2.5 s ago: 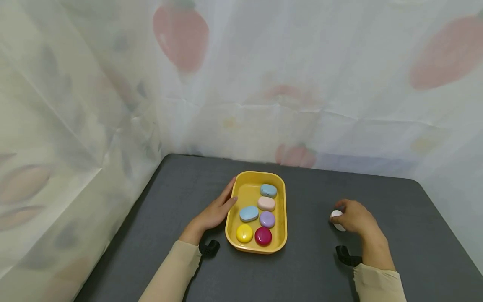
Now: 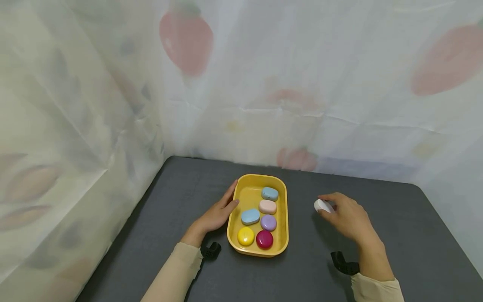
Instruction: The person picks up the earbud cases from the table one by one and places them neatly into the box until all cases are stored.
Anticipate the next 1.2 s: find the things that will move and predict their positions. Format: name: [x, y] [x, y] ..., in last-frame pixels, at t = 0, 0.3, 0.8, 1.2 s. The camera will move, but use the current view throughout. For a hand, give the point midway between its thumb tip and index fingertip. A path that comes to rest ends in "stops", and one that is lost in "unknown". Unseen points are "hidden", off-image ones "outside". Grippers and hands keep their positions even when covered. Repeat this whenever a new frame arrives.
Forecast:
white oval earbud case: [324, 206] [319, 205] [311, 203] [300, 204]
right hand: [314, 205] [310, 203] [301, 201] [289, 204]

